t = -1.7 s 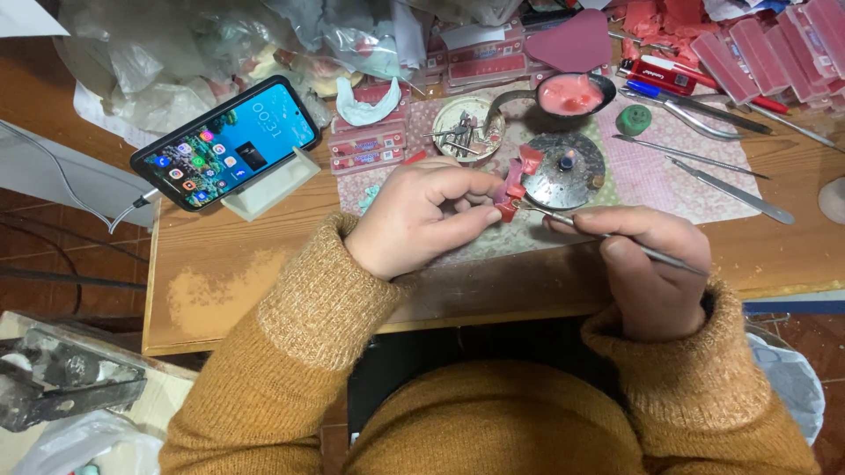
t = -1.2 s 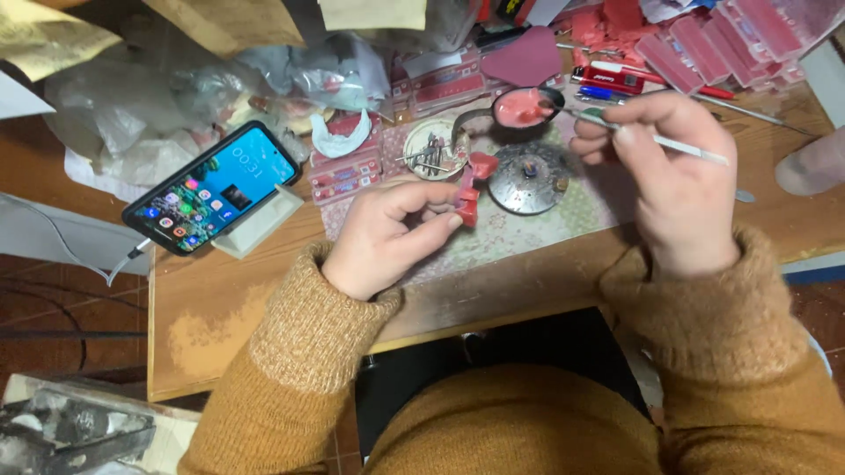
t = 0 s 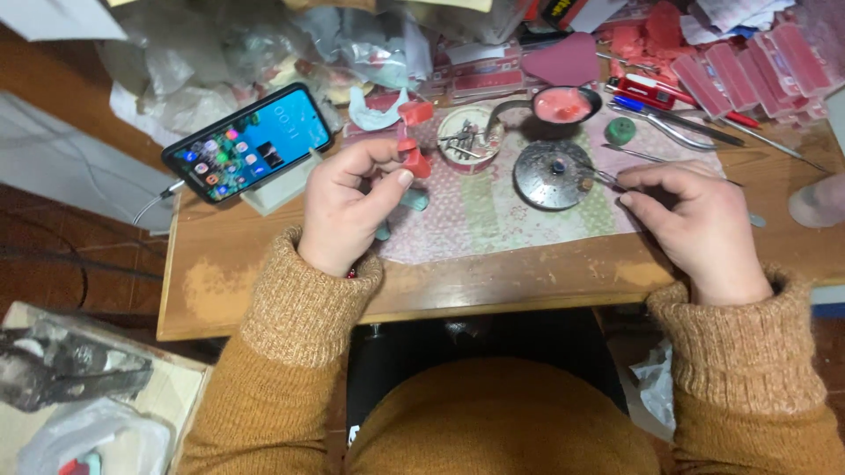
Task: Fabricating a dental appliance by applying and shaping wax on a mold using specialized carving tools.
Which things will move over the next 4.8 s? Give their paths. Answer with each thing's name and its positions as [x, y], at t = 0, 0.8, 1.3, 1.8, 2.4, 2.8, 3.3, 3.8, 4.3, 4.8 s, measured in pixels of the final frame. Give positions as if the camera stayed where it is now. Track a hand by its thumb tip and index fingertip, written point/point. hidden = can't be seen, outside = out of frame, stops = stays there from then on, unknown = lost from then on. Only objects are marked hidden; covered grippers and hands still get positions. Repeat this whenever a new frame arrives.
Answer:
red wax bite rim: [411, 139] [424, 157] [426, 197] [426, 230] [405, 243] [382, 248] [418, 203] [403, 202] stops
teal dental mold: [407, 205] [407, 205] [407, 205] [418, 248] [407, 255] [381, 256] [415, 205] [401, 202] stops
metal wax carving tool: [631, 189] [613, 207] stops
plastic alcohol torch bottle: [819, 203] [819, 203] [819, 203] [819, 203] [819, 203] [819, 203] [765, 212] [453, 253] [446, 240] [459, 243]
left hand: [405, 177]/[409, 152] [379, 228]/[369, 178] [418, 285]/[391, 194] [407, 280]/[408, 231] [396, 288]/[388, 219] [385, 281]/[366, 208] [439, 235]/[375, 160] [410, 229]/[348, 161] [401, 225]/[356, 168] [403, 233]/[348, 157]
right hand: [627, 202]/[625, 186] [425, 200]/[429, 186] [449, 226]/[445, 204] [439, 256]/[437, 241] [448, 271]/[427, 242] [723, 195]/[777, 210] [691, 217]/[766, 184] [449, 281]/[478, 215] [456, 262]/[486, 204] [465, 259]/[500, 201]

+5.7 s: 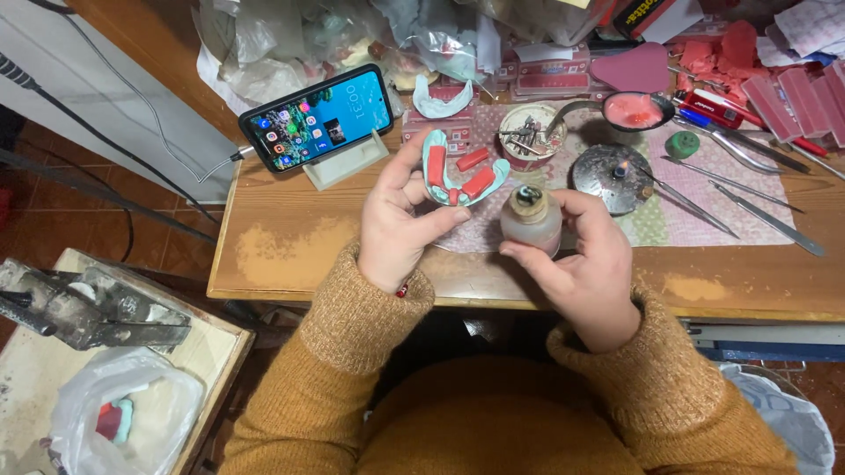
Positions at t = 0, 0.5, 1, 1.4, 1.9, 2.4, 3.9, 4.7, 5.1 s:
red wax bite rim: [457, 178] [455, 179] [452, 185] [454, 190] [440, 200] [435, 203] [440, 171] stops
teal dental mold: [458, 181] [457, 182] [450, 186] [449, 185] [436, 191] [432, 193] [430, 169] stops
plastic alcohol torch bottle: [531, 222] [535, 223] [506, 242] [495, 238] [474, 247] [471, 252] [468, 226] [483, 221] [481, 230]
left hand: [465, 216]/[432, 131] [461, 219]/[436, 138] [464, 215]/[410, 147] [449, 212]/[403, 154] [451, 211]/[386, 173] [445, 210]/[385, 186] [446, 205]/[391, 138] stops
right hand: [504, 246]/[545, 198] [507, 246]/[549, 199] [483, 274]/[516, 218] [477, 274]/[505, 212] [456, 290]/[479, 225] [452, 290]/[479, 229] [445, 259]/[486, 201] [461, 252]/[497, 200] [462, 259]/[497, 206]

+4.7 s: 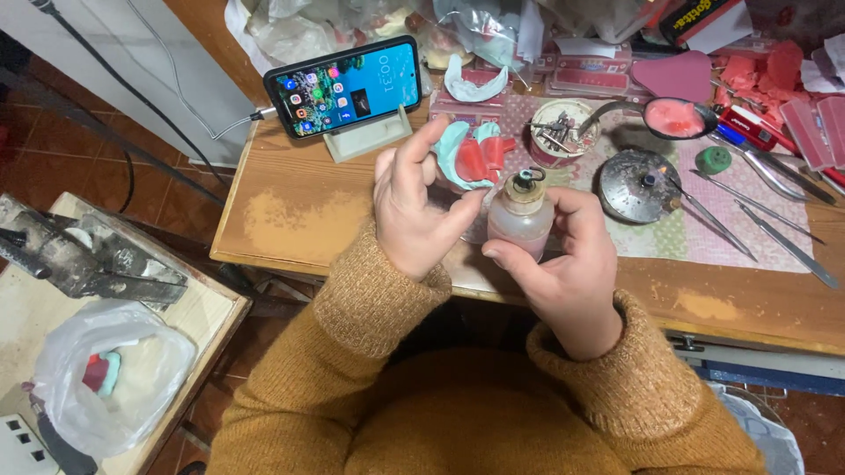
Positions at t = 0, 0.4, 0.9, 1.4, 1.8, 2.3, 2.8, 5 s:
red wax bite rim: [482, 158] [480, 157] [474, 156] [473, 156] [475, 156] [483, 171] [479, 169] [284, 142]
teal dental mold: [471, 157] [470, 155] [465, 156] [465, 156] [467, 157] [481, 167] [480, 168] [279, 150]
plastic alcohol torch bottle: [520, 216] [516, 226] [516, 219] [515, 224] [527, 227] [535, 224] [560, 212] hidden
left hand: [477, 193]/[439, 117] [481, 192]/[434, 115] [482, 189]/[425, 120] [481, 188]/[422, 114] [479, 190]/[425, 112] [470, 199]/[436, 119] [486, 202]/[442, 102] [289, 167]/[236, 110]
right hand: [491, 246]/[536, 196] [489, 253]/[534, 203] [491, 256]/[528, 200] [491, 259]/[527, 203] [500, 259]/[544, 205] [505, 260]/[544, 202] [526, 242]/[574, 190] [688, 321]/[701, 294]

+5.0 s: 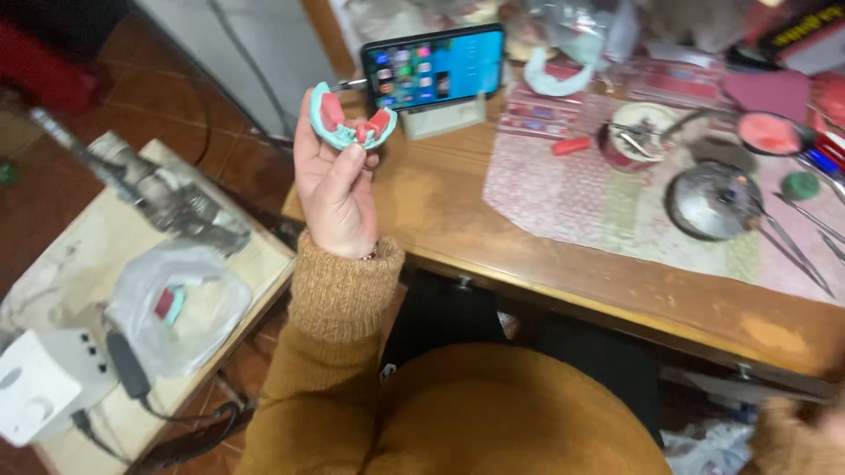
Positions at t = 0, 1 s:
red wax bite rim: [354, 123] [340, 133]
teal dental mold: [349, 129] [327, 137]
left hand: [358, 145]/[314, 91] [342, 170]/[302, 84]
right hand: [740, 339]/[757, 313] [387, 250]/[368, 235]

